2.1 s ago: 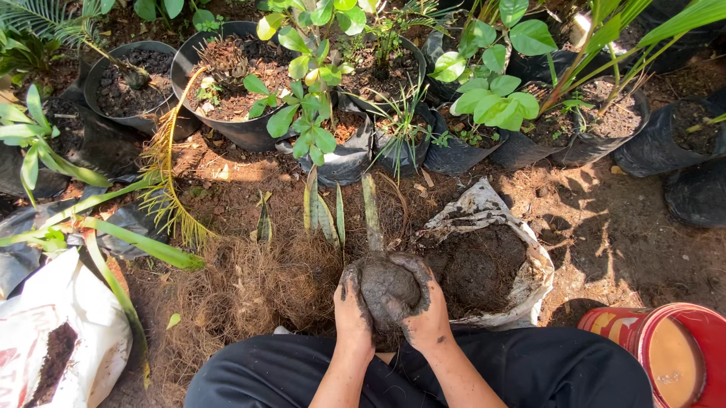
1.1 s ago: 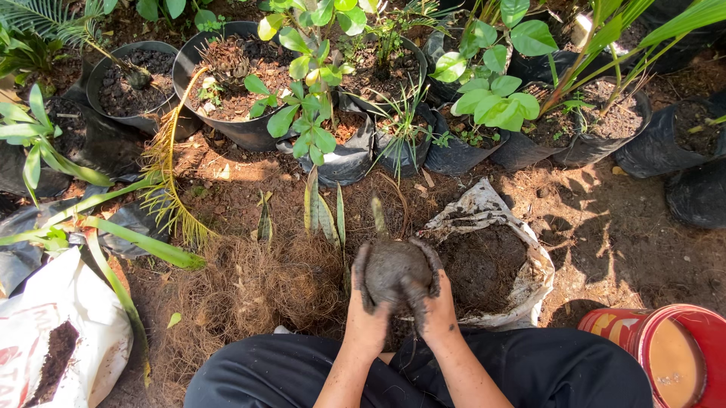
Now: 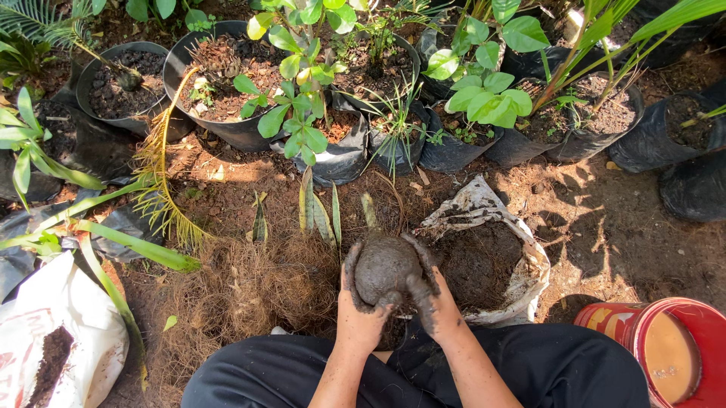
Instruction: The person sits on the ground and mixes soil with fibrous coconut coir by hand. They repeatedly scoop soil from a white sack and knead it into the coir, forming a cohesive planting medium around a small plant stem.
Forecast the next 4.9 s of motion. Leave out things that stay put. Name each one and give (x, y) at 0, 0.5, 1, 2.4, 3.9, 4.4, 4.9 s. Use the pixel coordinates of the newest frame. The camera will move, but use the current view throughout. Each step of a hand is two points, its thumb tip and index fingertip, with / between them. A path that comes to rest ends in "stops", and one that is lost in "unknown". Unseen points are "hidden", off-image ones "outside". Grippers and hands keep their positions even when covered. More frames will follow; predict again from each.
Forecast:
mud ball with snake plant leaf: (386, 270) (385, 266) (392, 268) (381, 288) (375, 287) (380, 284) (370, 281)
left hand: (403, 293)/(361, 243) (361, 277)/(353, 242) (366, 282)/(355, 244) (346, 272)/(361, 255) (336, 272)/(352, 261) (363, 279)/(352, 256) (331, 281)/(335, 271)
right hand: (409, 274)/(401, 245) (383, 297)/(399, 239) (392, 283)/(404, 241) (389, 287)/(385, 256) (382, 290)/(387, 254) (393, 280)/(401, 260) (377, 286)/(385, 246)

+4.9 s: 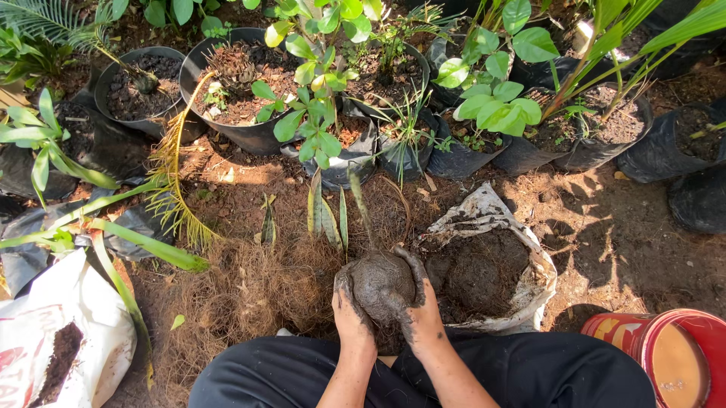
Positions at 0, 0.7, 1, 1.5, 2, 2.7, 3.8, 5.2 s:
left hand: (340, 284)/(344, 275) (345, 275)/(346, 271) (345, 269)/(360, 263) (347, 276)/(348, 269) (371, 277)/(369, 253) (368, 270)/(363, 251) (395, 288)/(378, 251) (382, 274)/(364, 250)
right hand: (388, 289)/(396, 251) (404, 278)/(404, 241) (385, 296)/(392, 248) (399, 282)/(395, 262) (400, 281)/(399, 264) (395, 290)/(394, 260) (412, 272)/(406, 252) (397, 283)/(398, 259)

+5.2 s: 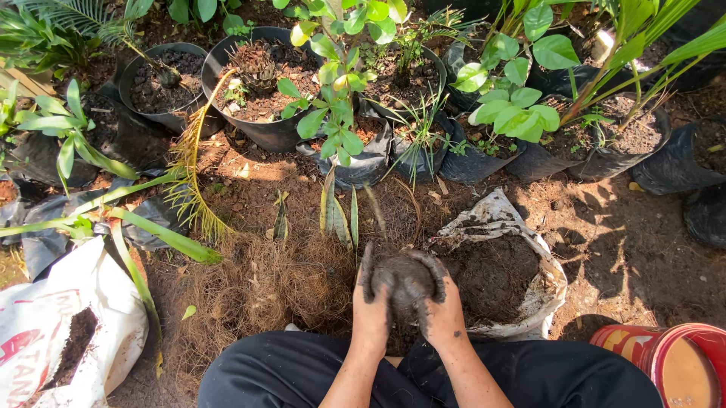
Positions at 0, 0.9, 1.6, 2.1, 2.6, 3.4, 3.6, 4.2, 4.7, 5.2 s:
mud ball with snake plant leaf: (402, 282) (408, 281) (400, 281) (400, 285) (407, 285) (405, 281) (400, 285) (409, 288) (413, 295) (411, 295)
left hand: (392, 272)/(374, 248) (417, 292)/(389, 251) (369, 275)/(363, 264) (376, 272)/(376, 255) (377, 272)/(372, 259) (411, 292)/(395, 256) (394, 281)/(380, 258) (403, 294)/(392, 262) (400, 295)/(385, 267) (404, 296)/(397, 264)
right hand: (407, 282)/(408, 258) (425, 272)/(423, 251) (394, 297)/(410, 248) (391, 300)/(407, 255) (405, 288)/(416, 255) (420, 275)/(420, 260) (420, 278)/(413, 261) (426, 273)/(420, 262) (419, 288)/(421, 268) (424, 282)/(418, 269)

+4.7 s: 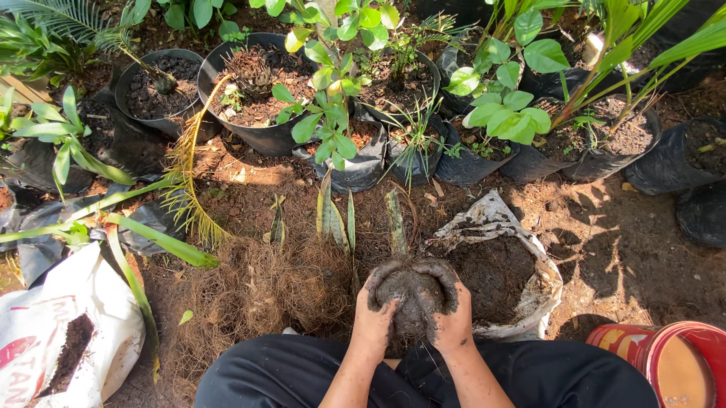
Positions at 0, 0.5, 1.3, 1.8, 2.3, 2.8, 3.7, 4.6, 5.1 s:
mud ball with snake plant leaf: (410, 297) (408, 297) (403, 282) (392, 282) (386, 284) (372, 284) (211, 323) (129, 368) (161, 352)
clump of brown coconut coir: (270, 286) (270, 286) (270, 286) (270, 286) (270, 286) (270, 286) (242, 270) (199, 294) (211, 284)
left hand: (398, 297)/(383, 270) (401, 299)/(394, 267) (413, 296)/(386, 258) (357, 274)/(364, 258) (359, 276)/(361, 262) (349, 284)/(338, 284) (163, 344)/(167, 318) outside/(91, 366) (98, 394)/(130, 346)
right hand: (415, 290)/(417, 270) (420, 284)/(414, 271) (413, 276)/(416, 257) (383, 311)/(398, 253) (397, 313)/(406, 243) (384, 293)/(395, 262) (227, 309)/(213, 303) (222, 289)/(214, 270) (226, 299)/(225, 270)

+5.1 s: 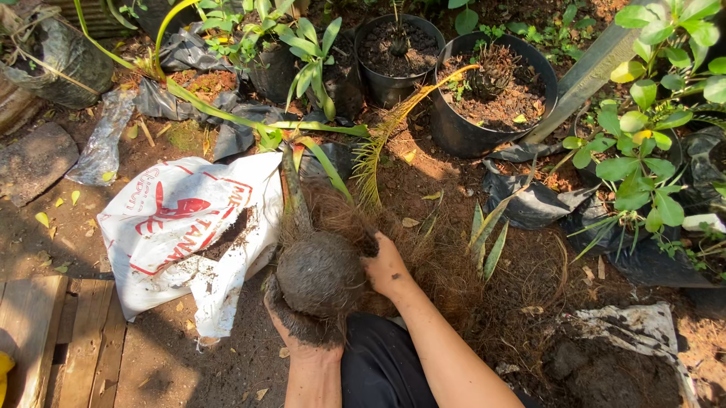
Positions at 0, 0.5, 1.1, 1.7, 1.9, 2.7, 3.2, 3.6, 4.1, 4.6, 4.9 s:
mud ball with snake plant leaf: (319, 275) (282, 298) (350, 291) (383, 263) (402, 258) (519, 344) (524, 350) (512, 350) (491, 334) (512, 355) (523, 358)
clump of brown coconut coir: (344, 235) (331, 233) (398, 219) (514, 255) (587, 258) (515, 344) (519, 348) (512, 353) (543, 344) (517, 356) (522, 358)
left hand: (270, 281)/(296, 255) (272, 292)/(297, 271) (296, 282)/(331, 265) (346, 262)/(342, 247) (373, 256)/(367, 235) (495, 314)/(491, 295) (512, 355)/(485, 295) (477, 302)/(486, 294) (456, 292)/(484, 291) (481, 334)/(473, 297) (490, 343)/(479, 300)
right hand: (358, 257)/(366, 231) (366, 251)/(359, 237) (419, 237)/(412, 220) (574, 225)/(584, 196) (599, 248)/(618, 213) (596, 378)/(598, 356) (574, 381)/(585, 357) (641, 390)/(637, 373) outside (641, 395)/(611, 371) (639, 398)/(619, 377)

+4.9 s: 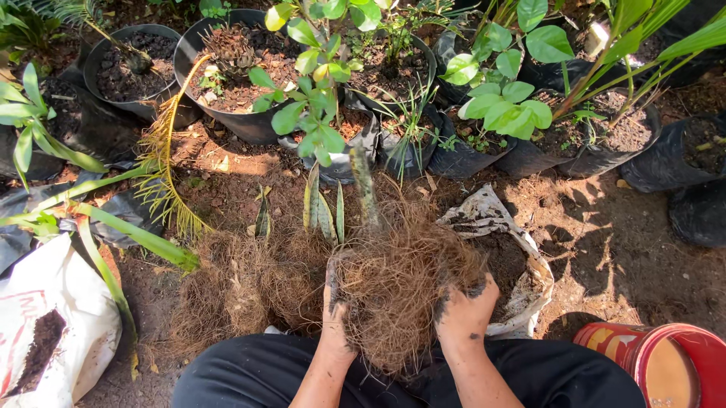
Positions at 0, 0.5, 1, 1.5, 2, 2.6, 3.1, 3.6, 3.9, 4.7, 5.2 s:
mud ball with snake plant leaf: (383, 295) (395, 295) (416, 281) (396, 287) (389, 292) (404, 289) (385, 285) (394, 288) (387, 286) (341, 279) (365, 286)
clump of brown coconut coir: (402, 288) (405, 293) (424, 271) (405, 281) (398, 285) (413, 285) (409, 274) (420, 279) (416, 277) (350, 265) (389, 270)
left hand: (344, 303)/(334, 265) (364, 290)/(354, 259) (432, 319)/(429, 278) (355, 273)/(352, 244) (354, 277)/(353, 255) (419, 321)/(378, 247) (381, 302)/(354, 269) (388, 312)/(361, 269) (371, 300)/(342, 265) (295, 279)/(325, 256) (320, 286)/(346, 275)
right hand: (477, 270)/(461, 261) (428, 273)/(411, 270) (460, 261)/(447, 251) (446, 271)/(449, 261) (441, 263)/(447, 246) (468, 265)/(449, 256) (454, 282)/(465, 242) (487, 271)/(463, 259) (503, 277)/(481, 266) (380, 313)/(397, 263) (453, 287)/(458, 264)

